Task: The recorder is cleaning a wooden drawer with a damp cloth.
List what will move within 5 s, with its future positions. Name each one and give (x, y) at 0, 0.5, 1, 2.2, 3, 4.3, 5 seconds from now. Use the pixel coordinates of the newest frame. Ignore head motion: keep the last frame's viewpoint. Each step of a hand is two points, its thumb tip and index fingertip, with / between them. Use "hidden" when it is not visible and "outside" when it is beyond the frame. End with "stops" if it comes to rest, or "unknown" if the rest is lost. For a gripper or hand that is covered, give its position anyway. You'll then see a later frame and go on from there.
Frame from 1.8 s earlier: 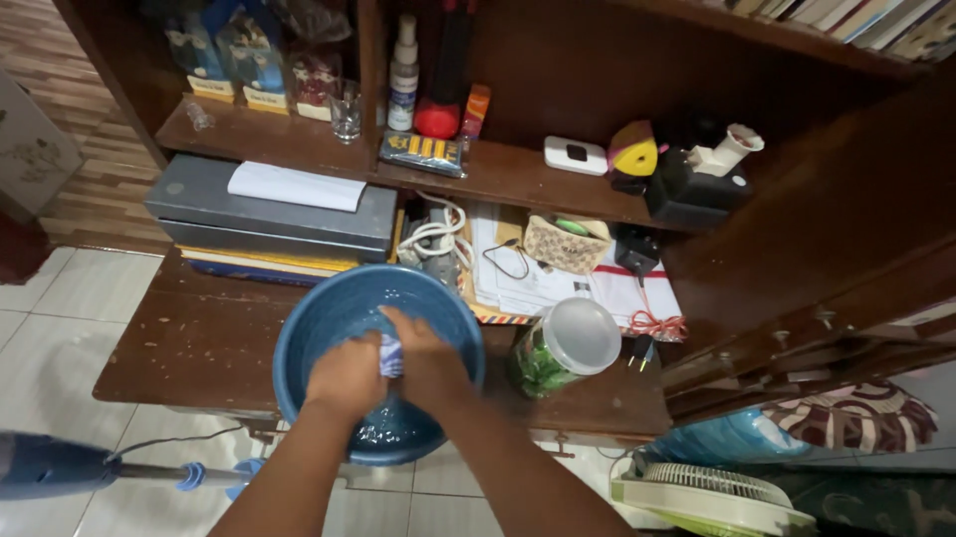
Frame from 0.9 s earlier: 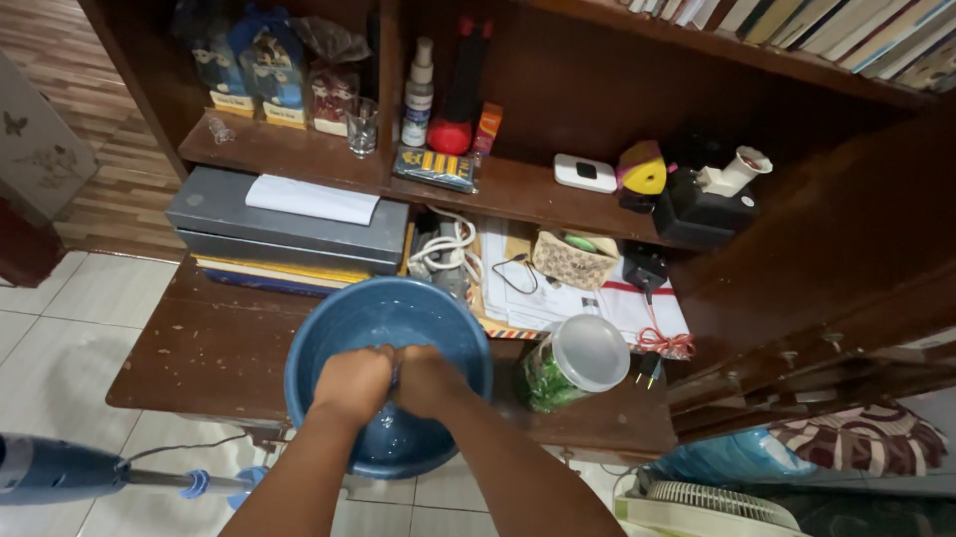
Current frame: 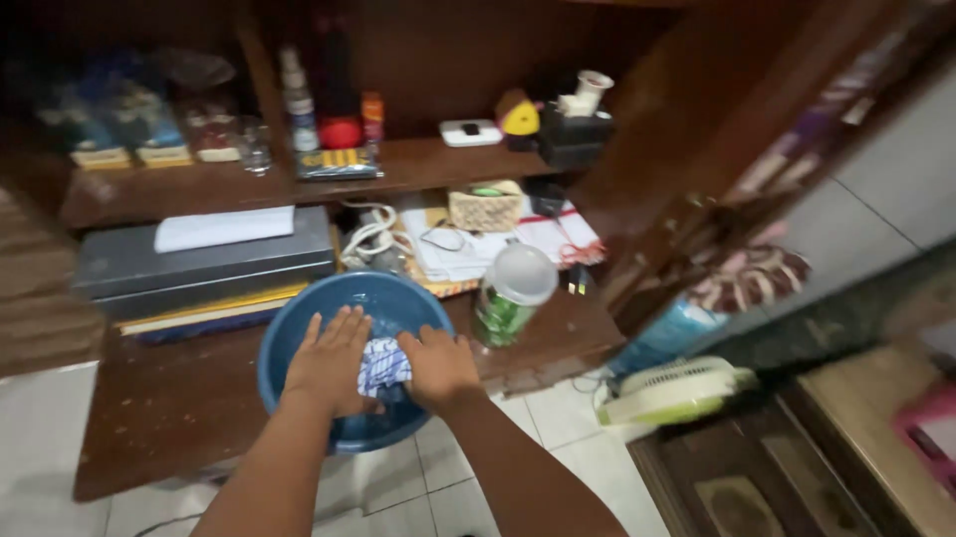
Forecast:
blue and white checked cloth: (382, 365) (550, 397) outside outside outside outside outside
left hand: (374, 412)/(367, 315) (511, 426)/(541, 343) outside outside outside outside outside
right hand: (408, 380)/(399, 340) (557, 420)/(572, 376) outside outside outside outside outside

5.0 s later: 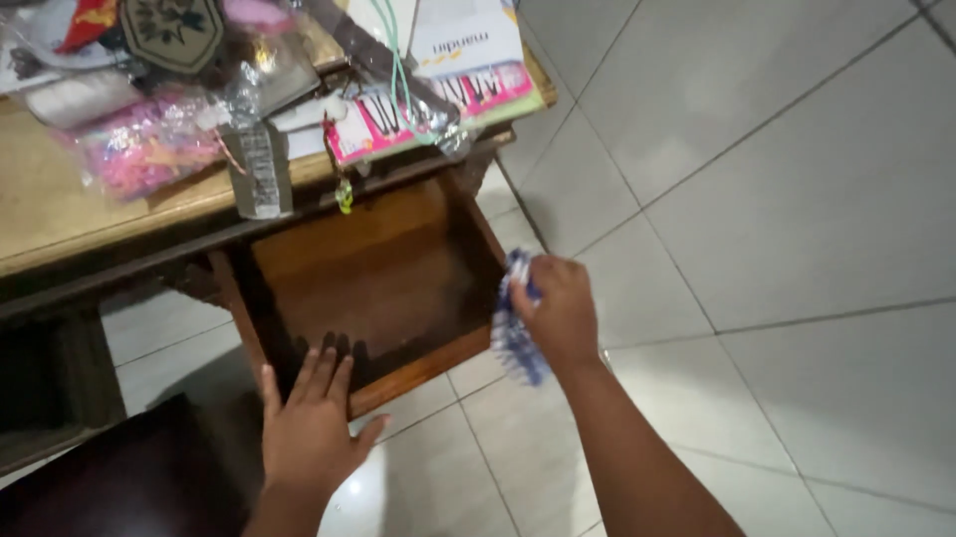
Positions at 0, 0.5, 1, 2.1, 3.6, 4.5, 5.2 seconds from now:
blue and white checked cloth: (517, 321) (459, 218) (402, 239) (312, 299) (343, 274) stops
left hand: (374, 413)/(350, 344) (454, 370)/(436, 311) (442, 384)/(409, 319) (255, 350)/(211, 298) (257, 341)/(211, 297) stops
right hand: (505, 284)/(519, 271) (486, 227)/(474, 212) (413, 261)/(433, 204) (325, 271)/(314, 274) (230, 293)/(231, 249) (243, 299)/(243, 262) (251, 266)/(249, 246)

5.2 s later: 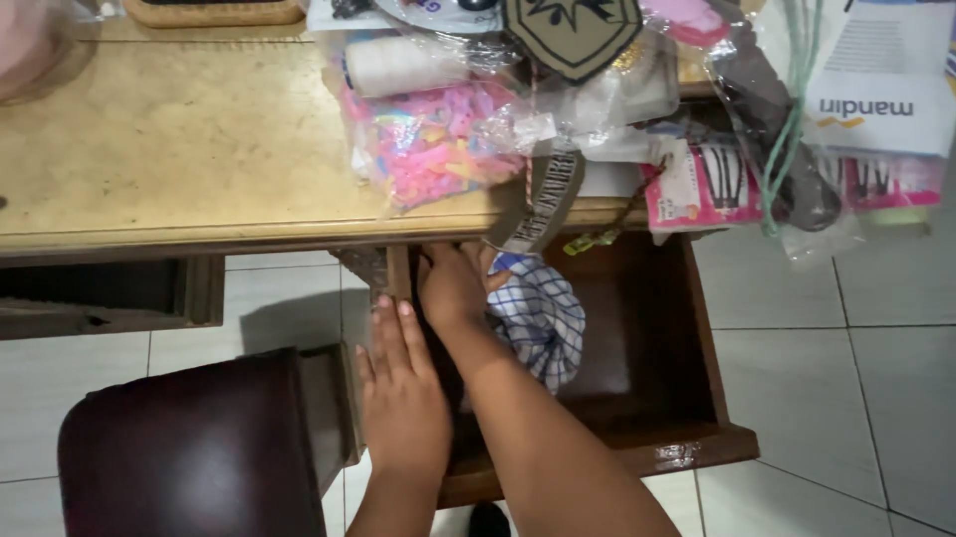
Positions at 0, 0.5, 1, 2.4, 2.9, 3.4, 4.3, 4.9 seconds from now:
blue and white checked cloth: (535, 318) (535, 318) (535, 318) (535, 318) (535, 318) (535, 318) (535, 318) (463, 337)
left hand: (422, 367)/(397, 305) (414, 370)/(391, 308) (411, 383)/(393, 313) (458, 425)/(456, 402) (520, 441)/(520, 371) (343, 356)/(298, 274) (351, 400)/(324, 302) (479, 388)/(437, 314)
right hand: (421, 263)/(424, 239) (425, 240)/(431, 223) (462, 299)/(457, 301) (484, 417)/(481, 416) (554, 396)/(556, 384) (262, 300)/(265, 279) (369, 355)/(369, 336) (475, 374)/(462, 347)

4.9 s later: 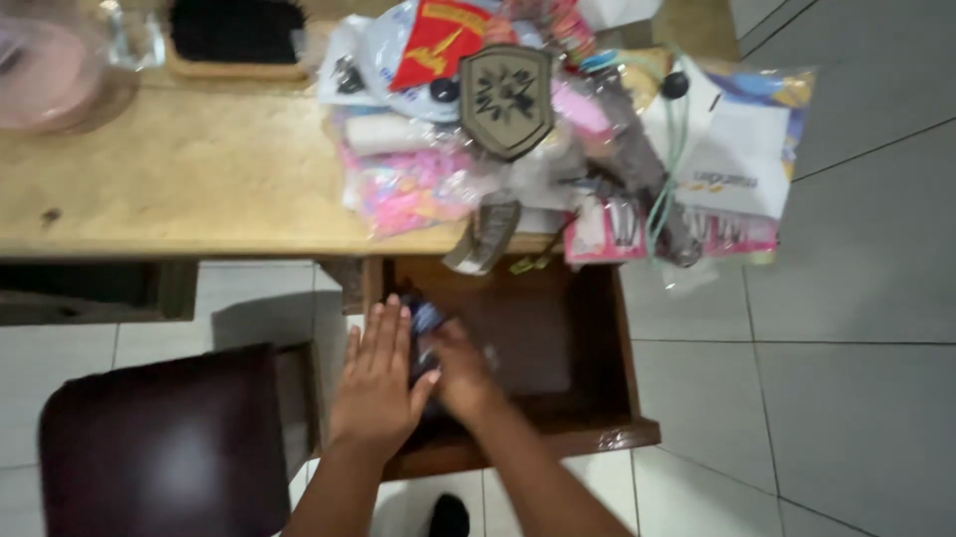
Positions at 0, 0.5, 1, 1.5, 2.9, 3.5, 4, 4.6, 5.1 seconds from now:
blue and white checked cloth: (424, 331) (498, 304) (499, 307) (503, 307) (502, 311) (502, 311) (500, 311) (502, 310) (514, 313)
left hand: (435, 372)/(401, 309) (466, 365)/(473, 319) (465, 380)/(471, 356) (470, 381)/(484, 338) (463, 380)/(476, 338) (464, 380)/(474, 339) (460, 381)/(473, 338) (463, 380)/(474, 339) (461, 382)/(467, 349)
right hand: (434, 363)/(422, 340) (512, 309)/(514, 273) (510, 374)/(507, 386) (498, 385)/(495, 388) (502, 372)/(496, 379) (501, 381)/(504, 387) (494, 382)/(493, 383) (493, 388)/(485, 371) (482, 391)/(485, 385)

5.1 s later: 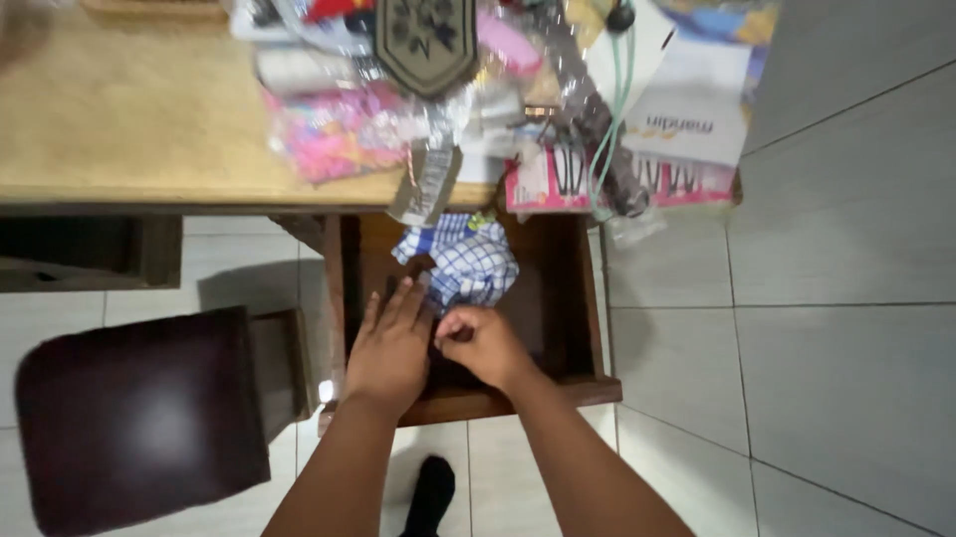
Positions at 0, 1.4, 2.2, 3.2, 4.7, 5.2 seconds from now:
blue and white checked cloth: (465, 261) (341, 256) (375, 257) (523, 346) (478, 376) (488, 393)
left hand: (415, 335)/(423, 301) (268, 346)/(282, 305) (381, 348)/(342, 285) (387, 342)/(356, 298) (369, 409)/(352, 349) (361, 404)/(331, 345)
right hand: (440, 345)/(443, 339) (159, 256)/(167, 243) (387, 302)/(368, 275) (499, 393)/(515, 369) (493, 372)/(507, 368) (528, 404)/(512, 374)

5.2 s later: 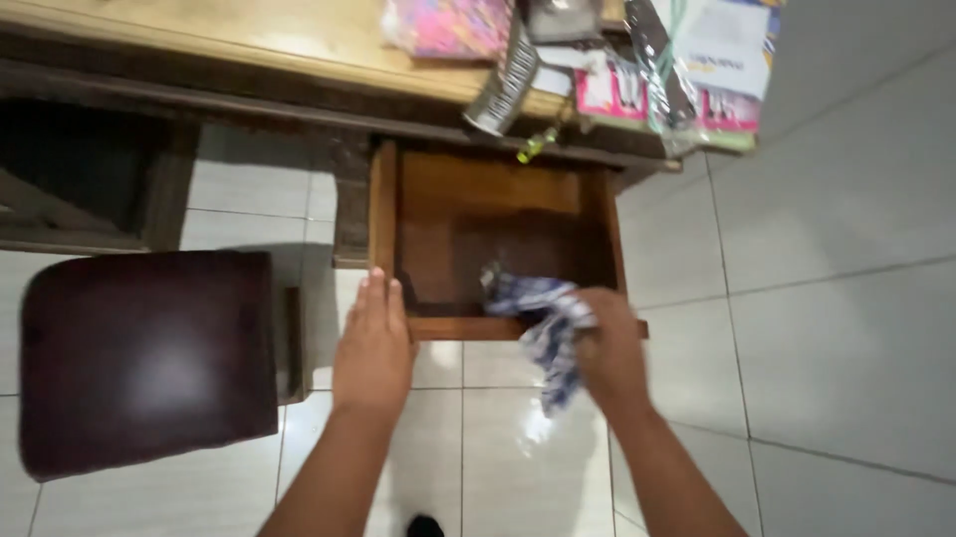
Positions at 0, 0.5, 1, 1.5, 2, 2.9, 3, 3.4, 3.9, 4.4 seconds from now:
blue and white checked cloth: (548, 325) (465, 259) (439, 261) (449, 251) (415, 225) (219, 125) (231, 127) (345, 195) (448, 221) (431, 213)
small clear plastic wrapper: (491, 279) (496, 276) (499, 273) (482, 273) (421, 203) outside stops
left hand: (412, 344)/(388, 281) (455, 353)/(413, 238) (444, 316)/(441, 282) (448, 306)/(450, 264) (404, 255)/(408, 195) (228, 177)/(240, 120) (239, 181)/(248, 121) (352, 210)/(338, 151) (477, 314)/(378, 204) (470, 277)/(377, 197)
right hand: (589, 334)/(576, 301) (478, 274)/(478, 235) (500, 280)/(494, 255) (502, 263)/(503, 266) (464, 169)/(452, 163) (286, 14)/outside (288, 10)/outside (354, 241)/(342, 154) (437, 296)/(439, 226) (422, 265)/(405, 230)

